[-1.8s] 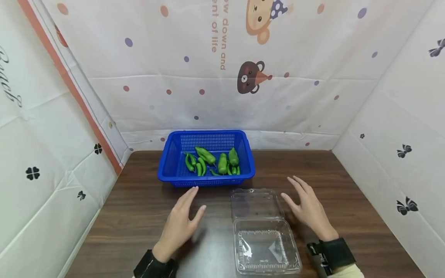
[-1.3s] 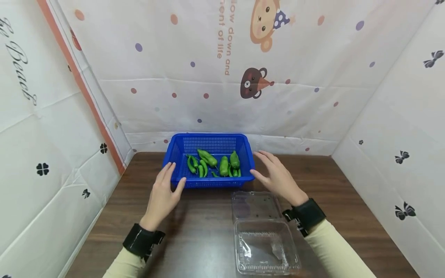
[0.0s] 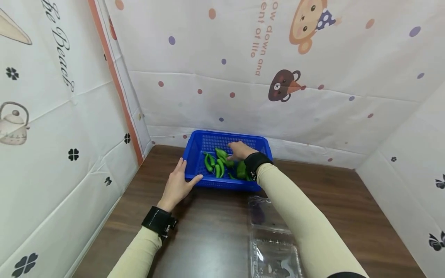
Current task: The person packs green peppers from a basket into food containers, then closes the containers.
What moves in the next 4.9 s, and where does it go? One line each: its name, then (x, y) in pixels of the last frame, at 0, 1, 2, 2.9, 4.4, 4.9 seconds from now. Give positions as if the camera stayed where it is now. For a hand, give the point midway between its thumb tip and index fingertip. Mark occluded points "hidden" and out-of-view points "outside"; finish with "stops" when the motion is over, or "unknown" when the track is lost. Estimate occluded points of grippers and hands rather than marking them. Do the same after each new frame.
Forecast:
large green pepper: (223, 156) (221, 155) (220, 154) (234, 146) (265, 154) (276, 160)
left hand: (193, 169) (192, 168) (192, 168) (193, 168) (222, 190) (240, 207)
right hand: (227, 153) (224, 157) (225, 160) (238, 148) (269, 157) (280, 162)

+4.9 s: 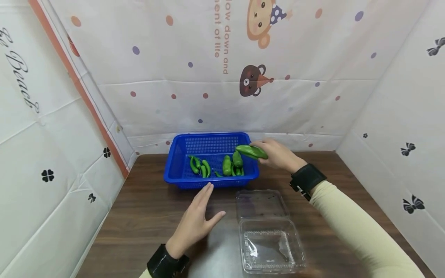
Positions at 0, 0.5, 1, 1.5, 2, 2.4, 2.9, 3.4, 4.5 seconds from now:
large green pepper: (252, 152) (262, 155) (268, 159) (274, 164) (278, 169) (281, 174) (282, 181) (282, 189) (273, 214)
left hand: (220, 201) (241, 225) (252, 245) stops
right hand: (256, 154) (265, 157) (272, 162) (278, 167) (284, 171) (286, 176) (287, 183) (288, 191) (280, 216)

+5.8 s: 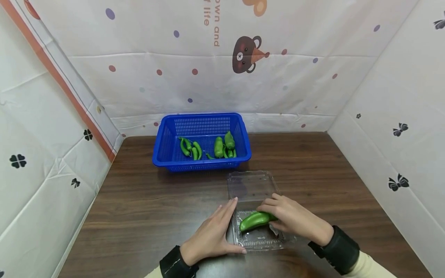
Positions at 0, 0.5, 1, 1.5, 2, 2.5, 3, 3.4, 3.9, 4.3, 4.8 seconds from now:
left hand: (243, 227) (243, 227) (243, 228) (243, 227) (244, 228) (245, 228) (246, 229) (241, 219) (220, 191) (201, 177) (175, 163)
right hand: (266, 221) (263, 223) (260, 223) (259, 224) (259, 223) (258, 222) (259, 222) (258, 225) (258, 222) (258, 212) (252, 199)

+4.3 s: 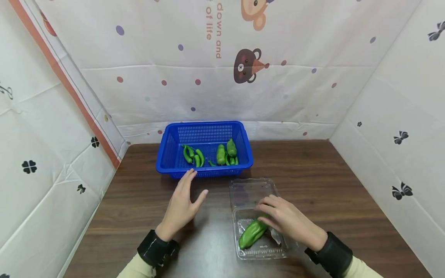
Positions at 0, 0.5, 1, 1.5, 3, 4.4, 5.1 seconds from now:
left hand: (202, 182) (177, 169) (167, 164) stops
right hand: (259, 218) (252, 204) (248, 194) (234, 174) (202, 146) (196, 147) (196, 152)

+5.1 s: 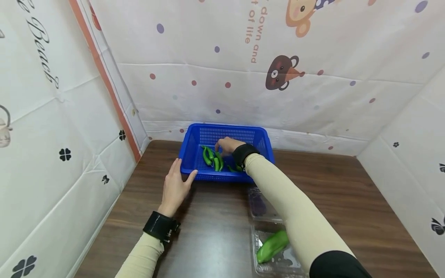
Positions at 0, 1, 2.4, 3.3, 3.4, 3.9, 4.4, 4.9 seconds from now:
slender green pepper: (220, 161) (221, 161) (228, 148) (238, 142) (240, 143) (253, 153) (268, 169) (274, 179)
left hand: (188, 165) (188, 165) (187, 165) (215, 176) (220, 180) (240, 200) (257, 229) (262, 241)
right hand: (218, 155) (217, 160) (224, 148) (235, 145) (238, 146) (251, 155) (263, 169) (273, 182)

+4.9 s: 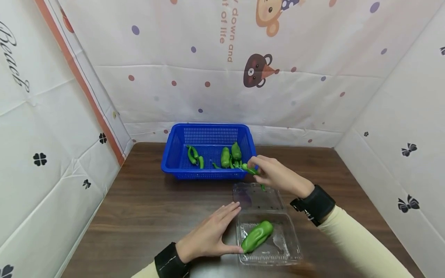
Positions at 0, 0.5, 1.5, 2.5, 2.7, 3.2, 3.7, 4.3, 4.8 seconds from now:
slender green pepper: (253, 172) (257, 182) (266, 200) (267, 226) (267, 233) (267, 240) (266, 241) stops
right hand: (252, 175) (259, 186) (267, 203) (267, 229) (268, 237) (270, 244) (268, 245) stops

